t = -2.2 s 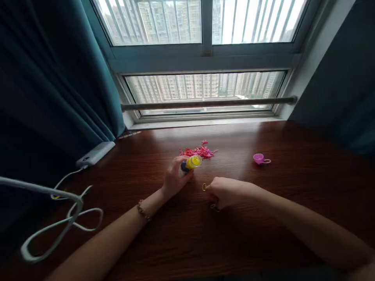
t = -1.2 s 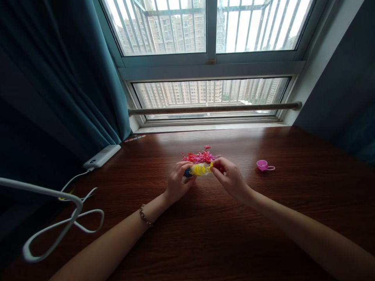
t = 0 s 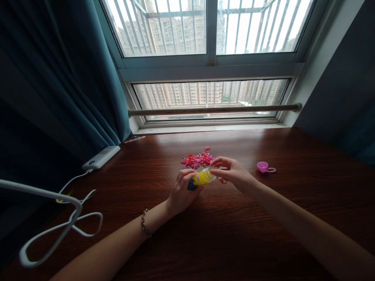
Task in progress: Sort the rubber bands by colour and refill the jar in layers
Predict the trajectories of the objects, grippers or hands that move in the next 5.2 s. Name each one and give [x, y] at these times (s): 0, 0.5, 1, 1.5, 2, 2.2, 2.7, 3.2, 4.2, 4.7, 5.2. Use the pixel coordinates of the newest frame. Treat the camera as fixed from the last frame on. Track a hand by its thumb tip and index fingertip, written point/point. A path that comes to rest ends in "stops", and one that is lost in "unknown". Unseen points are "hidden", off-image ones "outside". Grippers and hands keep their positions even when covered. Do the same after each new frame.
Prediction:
clear jar with blue and yellow bands: [202, 179] [224, 162] [251, 154] stops
narrow pink rubber band: hidden hidden hidden hidden hidden hidden [180, 156] [187, 182] stops
pink rubber band: hidden hidden hidden hidden hidden hidden hidden hidden hidden [197, 177] [193, 195]
pink rubber band: hidden hidden hidden hidden hidden hidden hidden hidden hidden [215, 161] [199, 185]
left hand: [200, 187]/[197, 175] [202, 188]/[200, 172] [202, 187]/[206, 180] [198, 183]/[202, 177] [182, 160]/[183, 159] [182, 162]/[185, 162] [179, 159]/[179, 158] [187, 163]/[188, 165] [186, 162]/[184, 162] [194, 174]/[196, 175] [182, 159]/[182, 159]
right hand: [211, 173]/[211, 167] [222, 163]/[223, 157] [248, 152]/[252, 143] [248, 153]/[254, 136] [219, 158]/[214, 154] [219, 160]/[215, 159] [222, 159]/[219, 160] [219, 158]/[217, 157] [219, 164]/[212, 162] [218, 160]/[215, 159] [203, 177]/[200, 185]

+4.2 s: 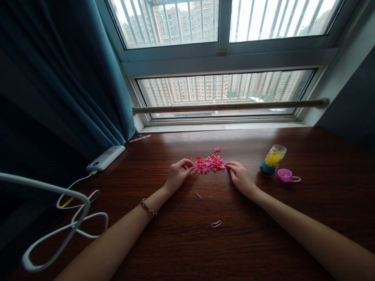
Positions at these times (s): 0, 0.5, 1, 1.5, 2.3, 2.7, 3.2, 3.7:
pink rubber band: hidden [208, 185] [204, 206] stops
pink rubber band: hidden [227, 166] [210, 196] [207, 207] stops
curled pink rubber band: hidden hidden hidden hidden [200, 183] [195, 193] stops
left hand: [195, 167]/[193, 166] [205, 183]/[207, 184] [190, 163]/[190, 163] [191, 168]/[192, 166] [200, 179]/[201, 183] [191, 176]/[193, 173] [193, 169]/[193, 166] [197, 169]/[198, 170]
right hand: [231, 169]/[223, 167] [232, 165]/[228, 163] [216, 189]/[213, 197] [208, 216]/[199, 191] [228, 166]/[223, 167] [229, 168]/[224, 170] [228, 172]/[224, 172] [230, 169]/[227, 164]

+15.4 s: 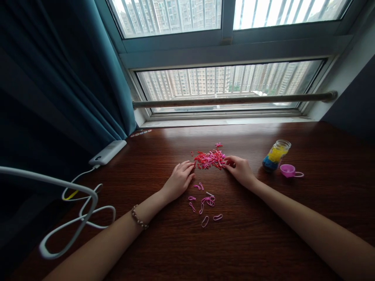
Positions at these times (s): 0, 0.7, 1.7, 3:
left hand: [193, 175]/[198, 166] [195, 175]/[194, 176] [205, 193]/[206, 189] [206, 172]/[207, 170]
right hand: [225, 164]/[222, 161] [227, 164]/[224, 163] [221, 170]/[218, 169] [224, 162]/[223, 163]

